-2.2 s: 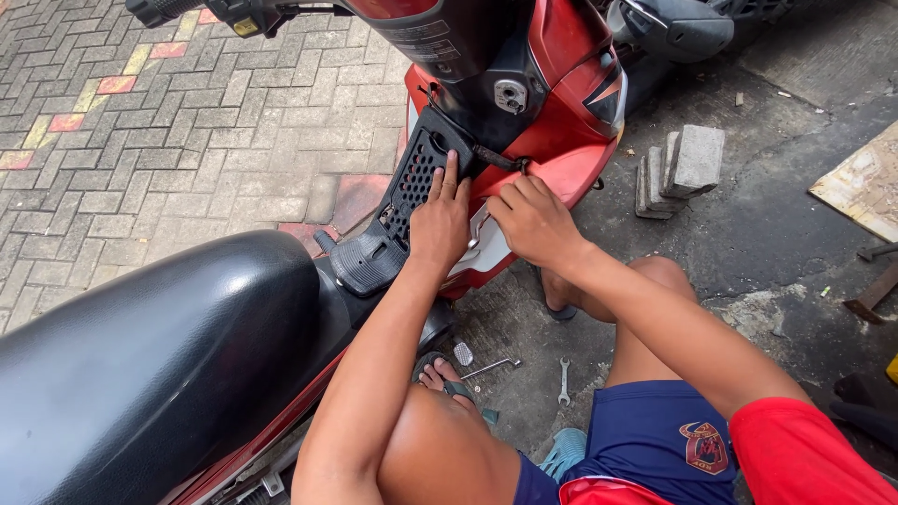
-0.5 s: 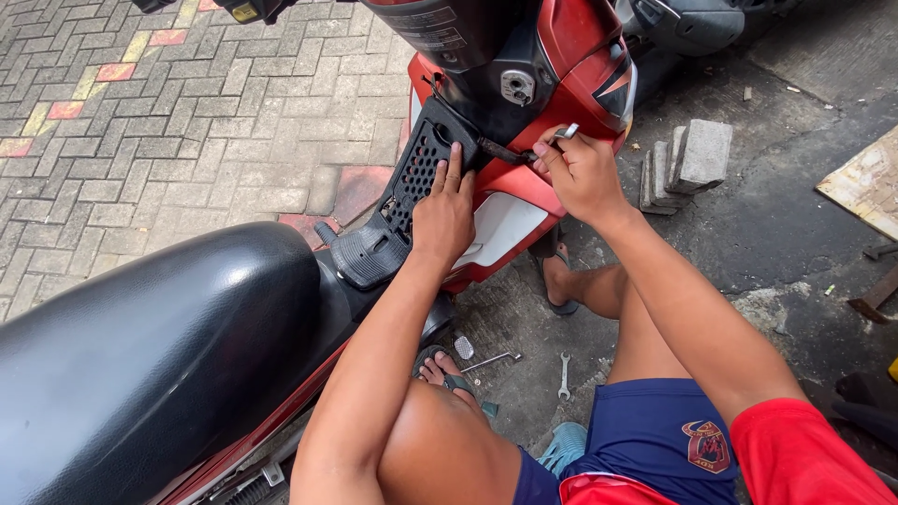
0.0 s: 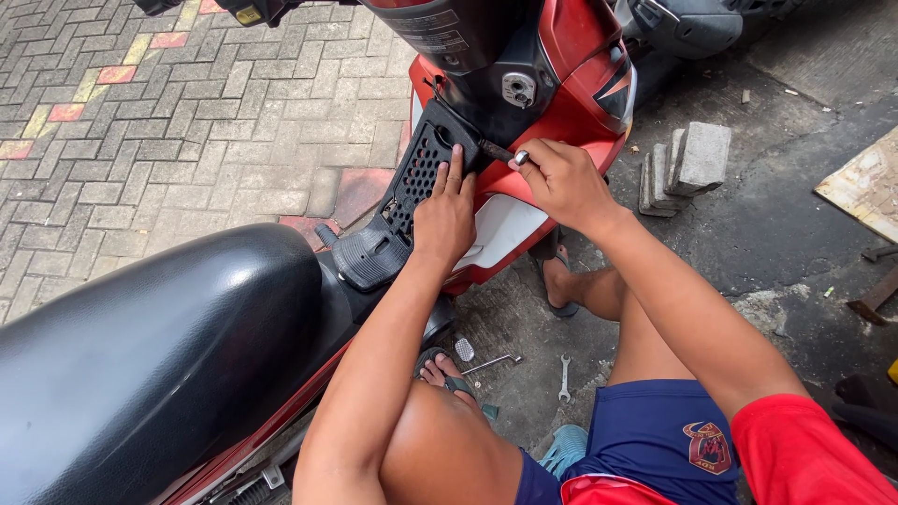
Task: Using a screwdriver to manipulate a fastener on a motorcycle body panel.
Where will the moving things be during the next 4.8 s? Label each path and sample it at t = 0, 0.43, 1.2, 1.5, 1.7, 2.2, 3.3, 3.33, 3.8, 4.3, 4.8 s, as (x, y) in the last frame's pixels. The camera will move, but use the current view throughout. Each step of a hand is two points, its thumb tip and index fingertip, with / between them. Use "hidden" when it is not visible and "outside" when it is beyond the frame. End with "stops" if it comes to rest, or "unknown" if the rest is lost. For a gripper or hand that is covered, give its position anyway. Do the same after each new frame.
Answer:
silver offset ring wrench: (523, 157) (501, 207) (554, 163) (528, 152) (512, 166) (502, 207) (513, 165) (513, 166) (497, 206) (559, 229) (555, 289)
left hand: (466, 202)/(472, 176) (465, 203)/(472, 175) (464, 205)/(471, 177) (464, 206)/(471, 177) (463, 206)/(470, 177) (462, 206)/(471, 176) (464, 202)/(470, 176) (464, 203)/(470, 176) (460, 203)/(468, 174) (473, 182)/(476, 162) (519, 174)/(513, 163)
right hand: (517, 159)/(519, 165) (493, 218)/(497, 213) (540, 162)/(536, 170) (525, 160)/(525, 170) (515, 168)/(512, 170) (497, 221)/(506, 220) (514, 167)/(509, 167) (515, 167)/(508, 167) (490, 218)/(500, 217) (546, 233)/(539, 234) (548, 286)/(540, 294)

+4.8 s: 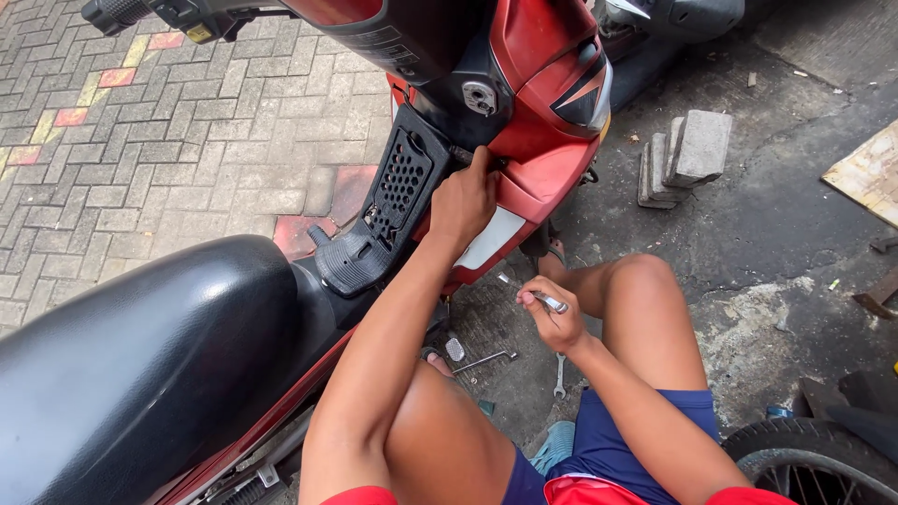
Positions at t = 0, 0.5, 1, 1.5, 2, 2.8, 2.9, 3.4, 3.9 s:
silver offset ring wrench: (533, 293) (543, 283) (560, 279) (560, 278) (556, 184) (499, 160) (483, 177) (473, 217) (541, 181)
left hand: (494, 178)/(488, 166) (494, 173)/(486, 161) (506, 175)/(506, 175) (511, 171)/(509, 172) (477, 179)/(485, 163) (453, 189)/(458, 159) (450, 190)/(455, 159) (432, 194)/(434, 162) (446, 194)/(447, 158)
right hand: (526, 291)/(519, 298) (538, 281)/(529, 287) (562, 276)/(548, 280) (560, 275)/(547, 278) (546, 178)/(539, 194) (487, 166)/(496, 169) (481, 175)/(491, 174) (464, 222)/(478, 223) (533, 177)/(526, 187)

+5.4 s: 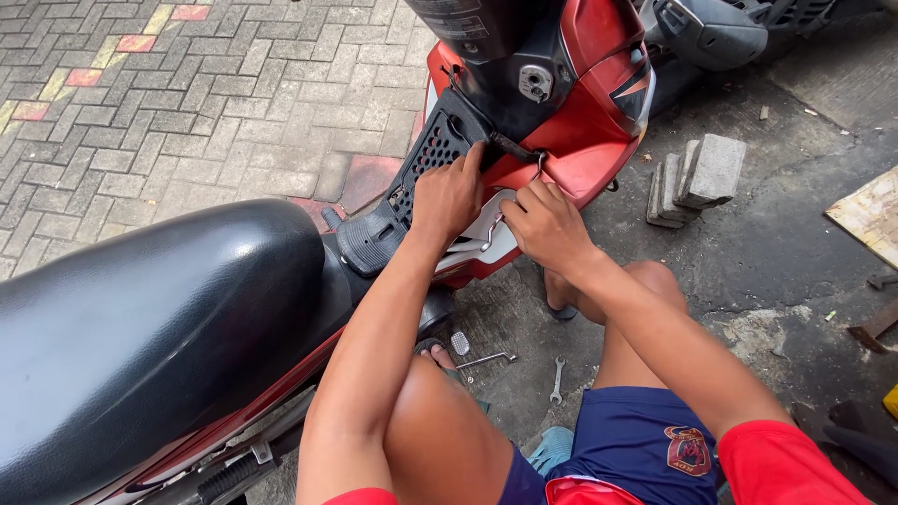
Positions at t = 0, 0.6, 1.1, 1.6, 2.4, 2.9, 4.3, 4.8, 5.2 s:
silver offset ring wrench: (514, 202) (572, 157) (549, 157) (505, 201) (564, 183) (521, 181) (609, 251) stops
left hand: (473, 176)/(480, 143) (478, 176)/(483, 143) (478, 178)/(482, 143) (474, 177)/(480, 141) (512, 170)/(516, 141) (526, 159)/(517, 153) (543, 170)/(550, 167) (544, 170)/(543, 166) (544, 169)/(540, 165)
right hand: (503, 206)/(510, 210) (561, 155)/(556, 165) (541, 154)/(540, 159) (493, 205)/(504, 209) (547, 179)/(549, 185) (517, 179)/(513, 178) (608, 247)/(598, 258) (605, 251)/(596, 262) (603, 251)/(597, 254)

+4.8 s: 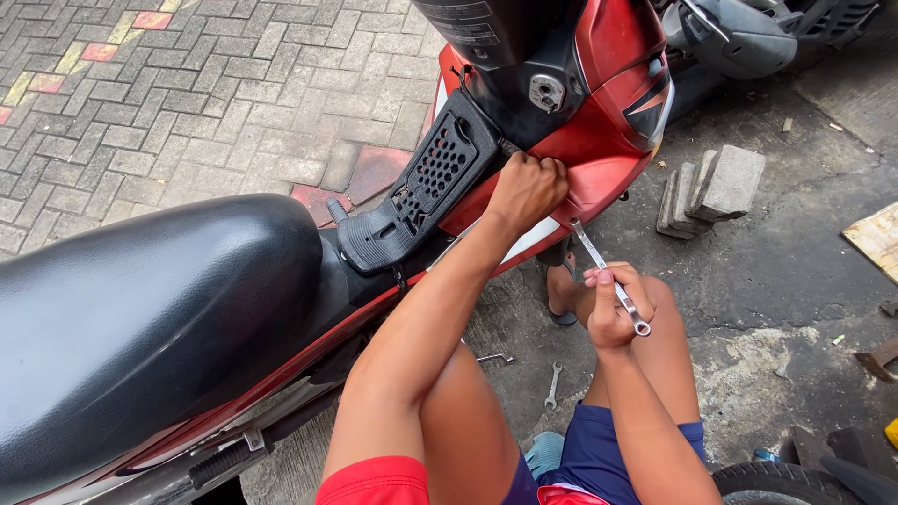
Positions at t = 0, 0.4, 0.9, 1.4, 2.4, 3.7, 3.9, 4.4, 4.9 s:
silver offset ring wrench: (609, 275) (609, 270) (647, 231) (599, 186) (579, 176) (589, 196) (583, 193) (547, 171) (505, 204)
left hand: (551, 178)/(550, 173) (550, 177)/(547, 173) (538, 182)/(549, 166) (492, 188)/(516, 158) (504, 194)/(524, 163) (507, 185)/(526, 151) (507, 187)/(527, 153) (490, 199)/(511, 164) (476, 200)/(490, 160)
right hand: (607, 268)/(597, 278) (604, 268)/(598, 270) (657, 247)/(631, 220) (592, 177)/(581, 175) (568, 171)/(561, 170) (580, 198)/(573, 194) (576, 192)/(568, 190) (545, 170)/(545, 167) (500, 214)/(507, 203)

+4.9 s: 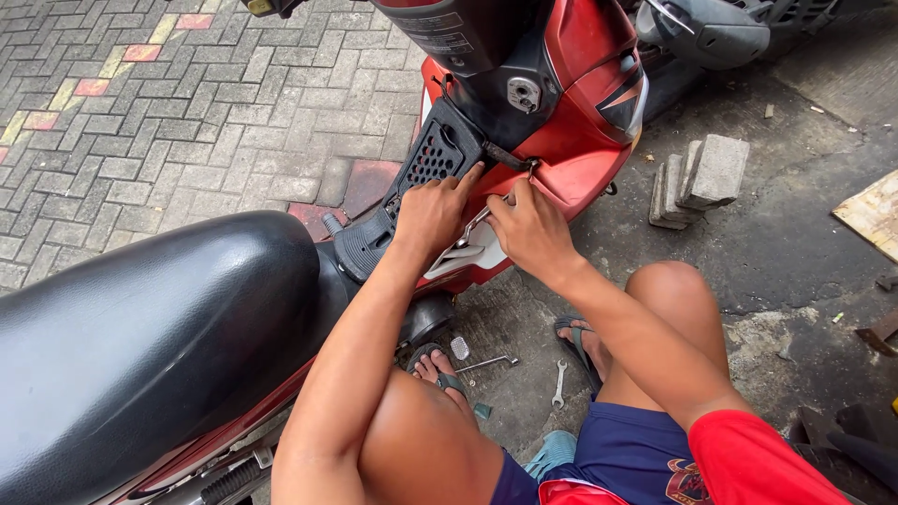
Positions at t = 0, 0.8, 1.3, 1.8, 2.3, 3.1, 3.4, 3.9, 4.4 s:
silver offset ring wrench: (495, 208) (571, 198) (556, 189) (504, 203) (529, 210) (597, 195) (594, 192) (577, 189) (571, 190)
left hand: (467, 205)/(478, 166) (495, 199)/(513, 162) (492, 197)/(516, 160) (483, 201)/(520, 161) (486, 198)/(516, 162) (523, 166)/(525, 168) (527, 165)/(529, 169) (495, 160)/(505, 157) (492, 165)/(502, 159)
right hand: (491, 217)/(497, 206) (557, 194)/(556, 197) (543, 184)/(545, 186) (502, 211)/(501, 206) (515, 211)/(518, 210) (582, 190)/(581, 191) (579, 185)/(577, 190) (564, 187)/(564, 181) (556, 189)/(557, 185)

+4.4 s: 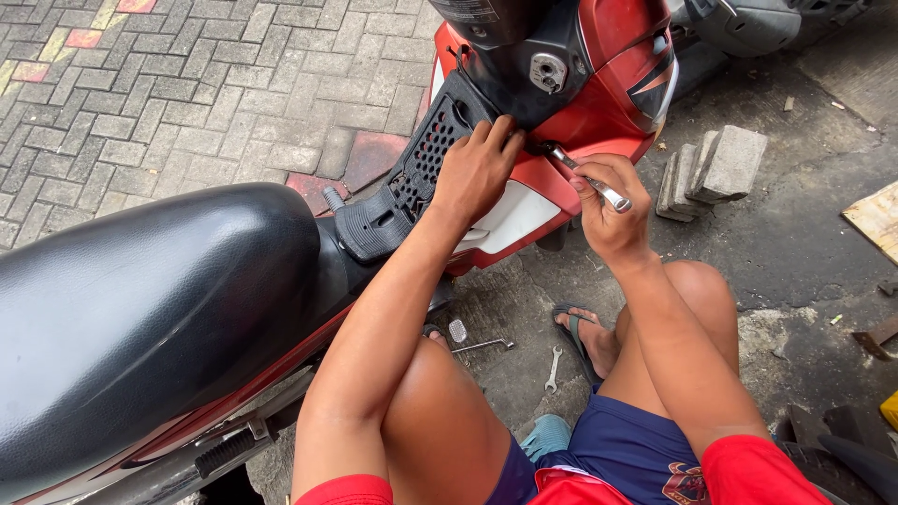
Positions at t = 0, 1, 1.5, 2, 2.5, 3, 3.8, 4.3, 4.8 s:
silver offset ring wrench: (589, 177) (531, 177) (519, 198) (585, 185) (601, 181) (583, 153) (527, 196) (596, 209) (607, 213)
dark screwdriver shaft: (530, 143) (527, 143) (529, 141) (538, 141) (543, 143) (537, 144) (527, 138) (514, 133) (514, 133)
left hand: (506, 145)/(516, 139) (491, 168)/(516, 135) (486, 166)/(517, 134) (523, 159)/(534, 138) (533, 147)/(537, 140) (519, 151)/(526, 133) (494, 140)/(499, 121) (562, 152)/(555, 160) (561, 153)/(557, 156)
right hand: (573, 175)/(574, 170) (520, 174)/(527, 173) (512, 204)/(514, 206) (575, 182)/(571, 170) (590, 176)/(588, 177) (570, 147)/(571, 150) (517, 204)/(523, 202) (585, 205)/(586, 205) (591, 204)/(593, 203)

